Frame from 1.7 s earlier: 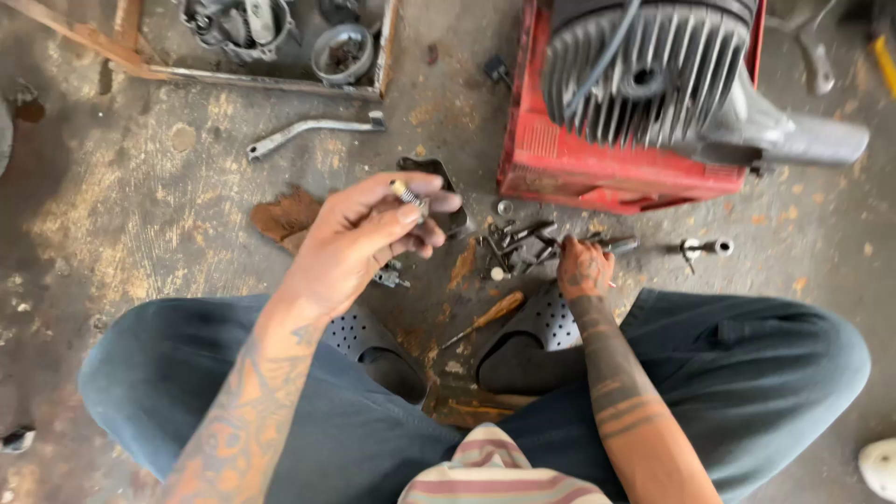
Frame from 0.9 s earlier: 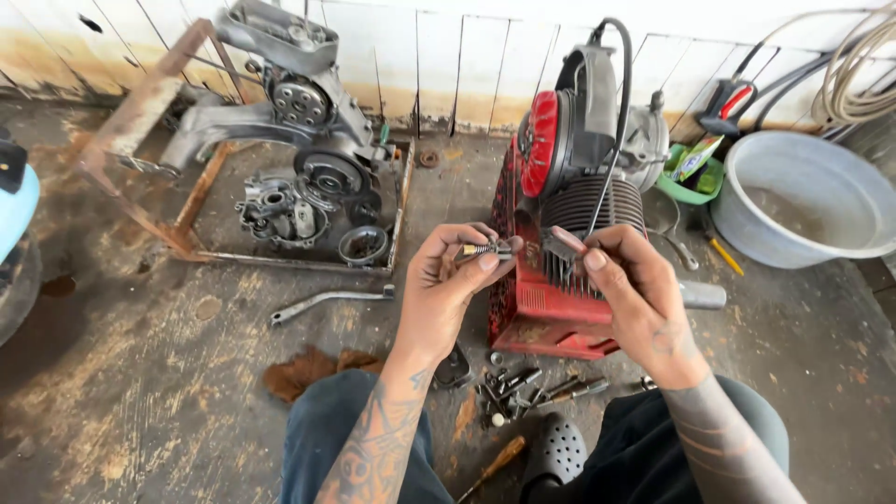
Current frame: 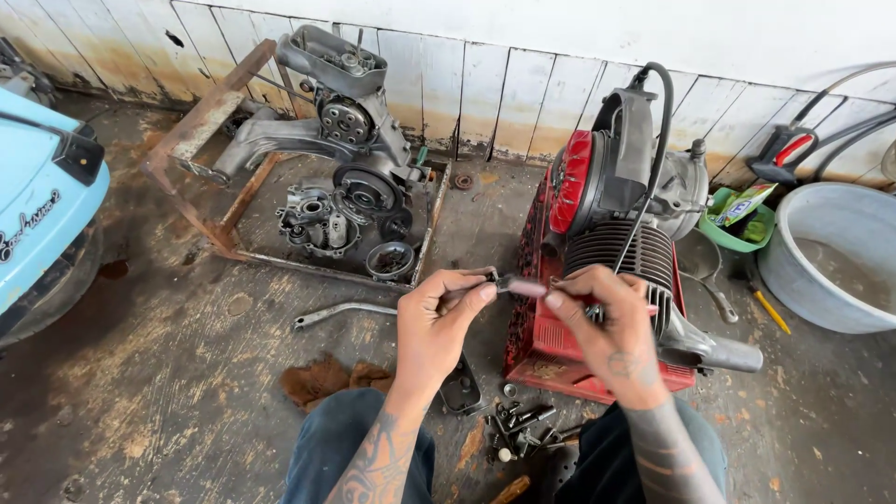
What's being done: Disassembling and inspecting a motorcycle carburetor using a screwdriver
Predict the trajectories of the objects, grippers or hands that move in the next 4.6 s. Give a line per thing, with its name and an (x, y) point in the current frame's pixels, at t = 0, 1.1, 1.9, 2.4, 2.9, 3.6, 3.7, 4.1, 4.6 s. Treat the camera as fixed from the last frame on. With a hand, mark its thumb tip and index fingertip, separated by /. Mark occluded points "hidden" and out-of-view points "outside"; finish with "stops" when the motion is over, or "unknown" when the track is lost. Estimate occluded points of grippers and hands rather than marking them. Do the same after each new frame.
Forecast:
small metal carburetor choke valve with spring and brass tip: (496, 280) (510, 283) (516, 291) (515, 294) (512, 298) (517, 297) (519, 298) (519, 300) (522, 312)
pink toothbrush: (571, 297) (593, 295) (599, 293) (586, 306) (587, 305) (597, 298) (588, 307) stops
left hand: (489, 291)/(482, 284) (498, 299)/(494, 282) (499, 302)/(495, 286) (498, 306)/(497, 295) (497, 308)/(495, 297) (500, 308)/(494, 298) (502, 311)/(496, 302) (505, 313)/(496, 306) (508, 320)/(500, 297)
right hand: (546, 300)/(559, 298) (574, 306)/(581, 296) (577, 302)/(587, 295) (556, 323)/(565, 309) (558, 319)/(568, 309) (575, 310)/(586, 303) (565, 321)/(575, 312) (571, 311)/(582, 304) (566, 311)/(577, 304)

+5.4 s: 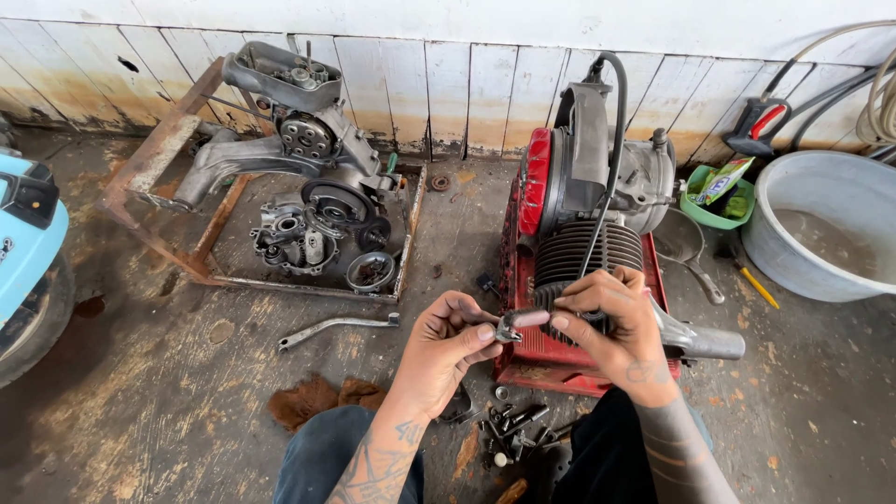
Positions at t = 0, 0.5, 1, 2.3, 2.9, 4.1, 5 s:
small metal carburetor choke valve with spring and brass tip: (507, 333) (507, 333) (516, 340) (507, 327) (496, 319) (487, 320) (476, 321)
pink toothbrush: (573, 312) (571, 317) (582, 306) (571, 337) (539, 335) (577, 322) (571, 323)
left hand: (483, 330)/(474, 311) (490, 338)/(472, 318) (497, 345)/(478, 326) (495, 339)/(478, 320) (492, 337)/(490, 295) (486, 337)/(489, 316) (477, 342)/(438, 260)
right hand: (553, 327)/(562, 319) (551, 333)/(560, 326) (556, 323)/(565, 310) (524, 340)/(529, 341) (508, 339)/(499, 337) (556, 327)/(557, 317) (545, 327)/(544, 318)

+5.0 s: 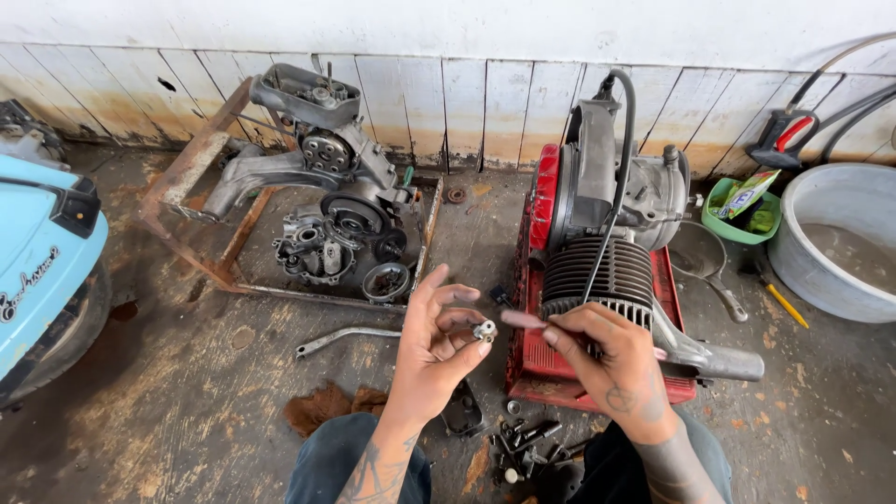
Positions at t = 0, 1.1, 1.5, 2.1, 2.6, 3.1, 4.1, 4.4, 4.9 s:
small metal carburetor choke valve with spring and brass tip: (483, 330) (500, 354) (491, 332) (488, 332) (486, 328) (495, 333) (488, 331) stops
pink toothbrush: (577, 335) (558, 358) (587, 341) (573, 348) (582, 345) (578, 343) (573, 346) (578, 344) (570, 337)
left hand: (484, 350)/(447, 270) (495, 360)/(440, 266) (494, 351)/(441, 263) (494, 351)/(490, 305) (488, 343)/(493, 322) (497, 347)/(498, 328) (488, 336)/(495, 316) (486, 337)/(497, 316) (481, 331)/(491, 322)
right hand: (552, 338)/(551, 329) (532, 364)/(536, 353) (555, 347)/(557, 334) (547, 352)/(551, 348) (560, 349)/(560, 340) (558, 350)/(547, 326) (548, 359)/(539, 336) (551, 360)/(544, 341) (548, 352)/(537, 330)

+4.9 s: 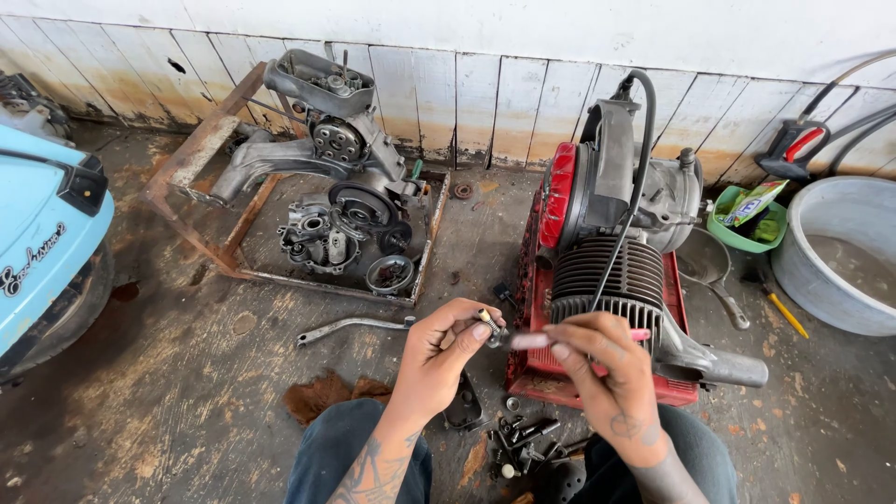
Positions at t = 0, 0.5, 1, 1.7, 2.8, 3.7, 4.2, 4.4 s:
small metal carburetor choke valve with spring and brass tip: (493, 328) (494, 327) (499, 325) (502, 325) (495, 330) (514, 330) (523, 343) (528, 349)
pink toothbrush: (577, 339) (583, 338) (587, 340) (597, 335) (594, 341) (597, 350) (602, 350) (614, 345)
left hand: (488, 329)/(498, 321) (487, 327)/(497, 322) (494, 328)/(498, 326) (498, 324)/(499, 325) (500, 330)/(498, 327) (506, 333)/(519, 324) (513, 345)/(525, 339) (523, 352)/(534, 345)
right hand: (554, 352)/(544, 331) (559, 354)/(551, 332) (553, 359)/(547, 337) (562, 353)/(557, 335) (554, 358)/(547, 341) (560, 368)/(552, 349) (563, 367)/(559, 346) (577, 361)/(572, 338)

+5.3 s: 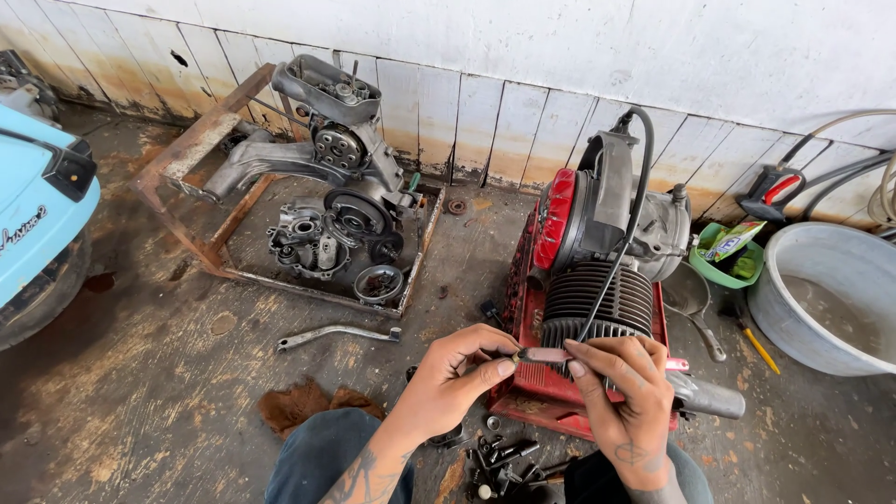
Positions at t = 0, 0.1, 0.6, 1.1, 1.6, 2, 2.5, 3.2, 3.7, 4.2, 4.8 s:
left hand: (509, 367)/(518, 358) (510, 367)/(519, 358) (491, 352)/(505, 348) (496, 353)/(507, 353) (498, 356)/(510, 356) (498, 354)/(510, 358) (499, 360)/(510, 360) (497, 362)/(505, 356) (503, 363)/(514, 357) (513, 378)/(522, 338) (506, 380)/(511, 349)
right hand: (569, 367)/(566, 348) (564, 373)/(562, 351) (562, 373)/(558, 352) (558, 377)/(554, 356) (556, 377)/(551, 357) (552, 386)/(547, 369) (553, 388)/(546, 374) (556, 384)/(549, 370) (554, 387)/(545, 372) (572, 375)/(567, 356) (570, 379)/(563, 364)

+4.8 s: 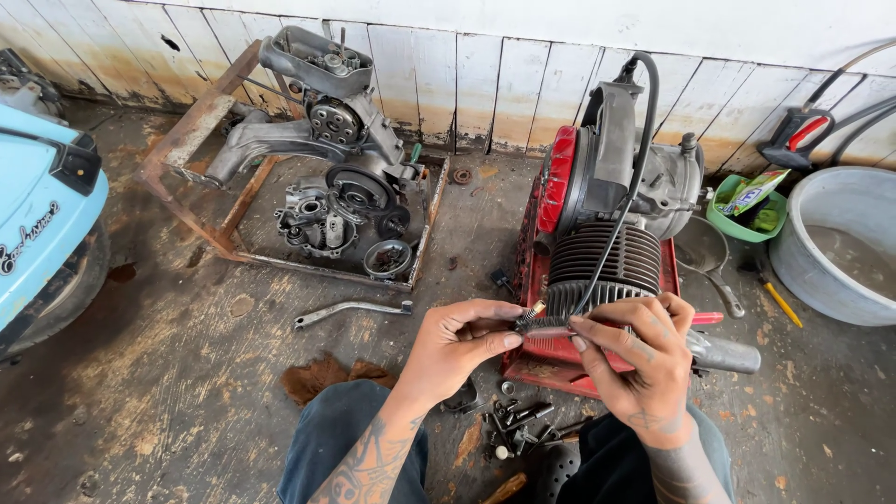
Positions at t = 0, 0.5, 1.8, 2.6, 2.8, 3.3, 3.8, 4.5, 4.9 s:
small metal carburetor choke valve with spring and brass tip: (528, 318) (527, 318) (519, 327) (532, 315) (529, 319) (526, 320) (521, 324) (518, 336) (521, 340)
pink toothbrush: (620, 325) (619, 329) (610, 336) (617, 332) (613, 335) (608, 340) (624, 330) (618, 337) (610, 336)
left hand: (514, 345)/(518, 314) (513, 347)/(515, 317) (509, 333)/(519, 310) (517, 332)/(525, 303) (517, 338)/(524, 300) (510, 334)/(523, 303) (505, 338)/(520, 309) (501, 345)/(525, 324) (512, 349)/(525, 335)

